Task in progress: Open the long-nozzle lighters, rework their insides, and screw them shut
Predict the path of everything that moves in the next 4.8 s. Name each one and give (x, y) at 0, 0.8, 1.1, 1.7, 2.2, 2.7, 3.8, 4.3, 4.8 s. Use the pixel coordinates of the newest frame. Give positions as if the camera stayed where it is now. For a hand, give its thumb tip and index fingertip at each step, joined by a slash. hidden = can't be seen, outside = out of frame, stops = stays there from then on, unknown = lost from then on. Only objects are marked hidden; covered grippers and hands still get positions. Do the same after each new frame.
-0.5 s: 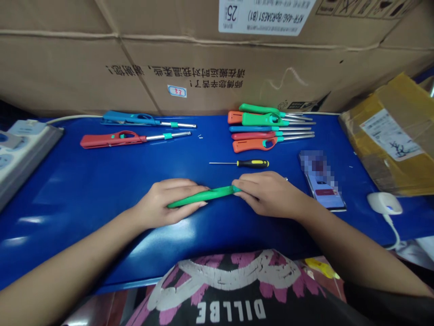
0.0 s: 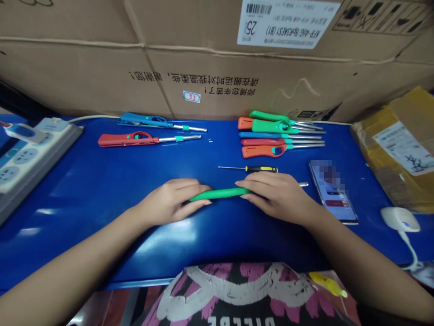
green long-nozzle lighter: (234, 192) (240, 192) (263, 153) (271, 140) (273, 142) (274, 147) stops
red long-nozzle lighter: (140, 139) (140, 139) (145, 139) (148, 170) (191, 209) (228, 194) (219, 196) (226, 201) (229, 204)
left hand: (208, 204)/(214, 194) (196, 173)/(207, 174) (158, 148)/(156, 129) (151, 176)/(154, 164) (199, 200)/(201, 187) (220, 207)/(229, 181) (199, 196)/(197, 185) (213, 206)/(214, 202) (216, 217)/(219, 211)
right hand: (244, 195)/(237, 186) (243, 198)/(236, 179) (270, 160)/(262, 146) (274, 144)/(268, 132) (276, 145)/(267, 135) (251, 196)/(244, 180) (247, 179)/(245, 168) (228, 208)/(231, 194) (232, 206)/(232, 196)

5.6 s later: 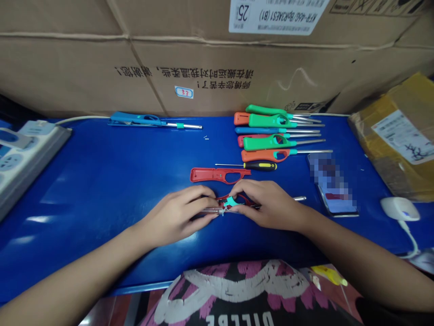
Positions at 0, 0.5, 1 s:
right hand: (232, 208)/(230, 201) (239, 192)/(234, 191) (233, 205)/(231, 208)

